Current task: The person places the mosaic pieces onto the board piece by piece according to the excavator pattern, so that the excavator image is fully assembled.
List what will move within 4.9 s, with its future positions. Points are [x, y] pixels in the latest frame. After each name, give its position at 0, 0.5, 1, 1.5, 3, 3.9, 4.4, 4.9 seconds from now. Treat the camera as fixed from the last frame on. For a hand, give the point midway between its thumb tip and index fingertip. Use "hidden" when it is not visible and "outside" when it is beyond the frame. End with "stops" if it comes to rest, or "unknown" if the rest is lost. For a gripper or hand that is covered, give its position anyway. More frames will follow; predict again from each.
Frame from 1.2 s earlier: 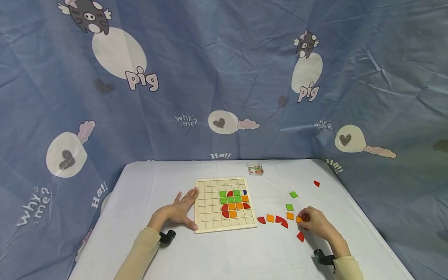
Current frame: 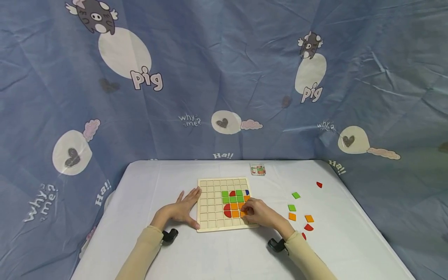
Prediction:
red quarter-circle tile: [309, 227] [309, 227] [309, 227] [309, 227] [304, 223] [257, 212] [250, 212] [248, 213]
right hand: [238, 215] [237, 214] [237, 214] [238, 213] [297, 225] [251, 214] [245, 213] [243, 212]

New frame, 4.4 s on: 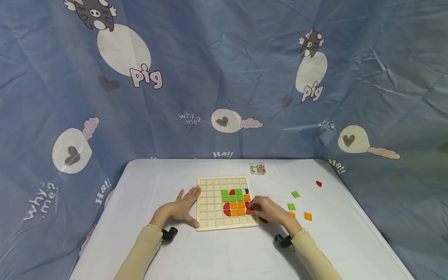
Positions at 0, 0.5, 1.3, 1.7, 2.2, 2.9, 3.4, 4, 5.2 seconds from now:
red quarter-circle tile: [318, 184] [318, 184] [318, 184] [318, 184] [318, 184] [319, 183] [319, 183] [319, 186] [269, 183]
right hand: [244, 211] [243, 211] [244, 211] [245, 211] [250, 209] [306, 188] [314, 184] [314, 188] [265, 185]

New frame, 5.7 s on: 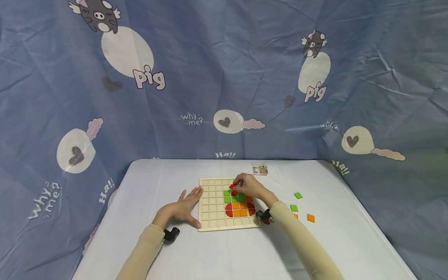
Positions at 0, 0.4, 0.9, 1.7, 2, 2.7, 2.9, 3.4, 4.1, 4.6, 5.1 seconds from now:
orange square tile: [311, 218] [311, 218] [311, 218] [311, 218] [311, 218] [311, 218] [310, 217] [292, 206] [236, 186] [233, 187] [232, 187]
right hand: [229, 187] [223, 187] [222, 187] [241, 191] [272, 205] [307, 219] [307, 219] [288, 207] [232, 186] stops

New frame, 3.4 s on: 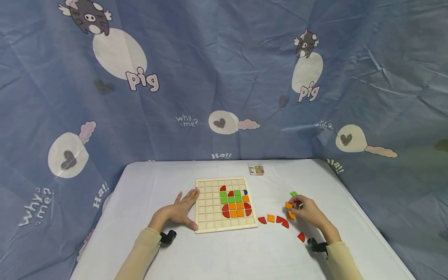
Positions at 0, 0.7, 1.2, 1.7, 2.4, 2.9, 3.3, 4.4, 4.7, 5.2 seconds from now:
orange square tile: [288, 205] [233, 187] [229, 188] stops
red quarter-circle tile: [262, 220] [262, 220] [262, 220] [262, 220] [262, 220] [262, 219] [262, 208] [262, 206] [261, 204] [249, 191]
right hand: [284, 207] [229, 187] [225, 187] [227, 186] [254, 206] [258, 220] [258, 209] [257, 206] [256, 205] [242, 193]

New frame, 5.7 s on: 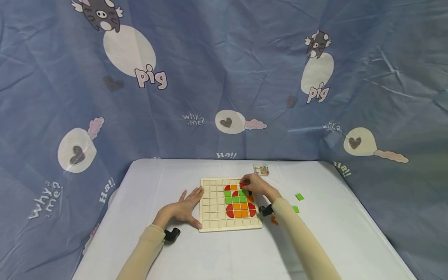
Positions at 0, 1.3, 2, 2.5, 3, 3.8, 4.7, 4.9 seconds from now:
orange square tile: [274, 221] [274, 221] [274, 221] [274, 221] [276, 217] [228, 195] [220, 194] [220, 194]
right hand: [236, 186] [235, 187] [259, 193] [273, 217] [270, 219] [223, 196] [215, 195] [215, 195]

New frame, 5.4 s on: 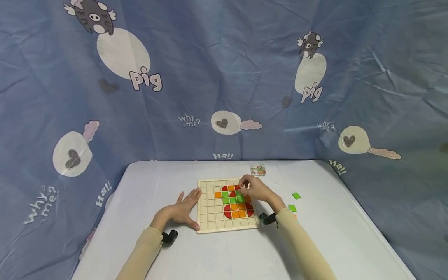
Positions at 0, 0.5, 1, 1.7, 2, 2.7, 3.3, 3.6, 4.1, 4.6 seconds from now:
green square tile: [296, 195] [296, 195] [296, 195] [270, 190] [238, 190] [211, 194] stops
right hand: [235, 189] [283, 190] [293, 196] [264, 191] [232, 191] [207, 196] [205, 196] [215, 193] [257, 206] [295, 230]

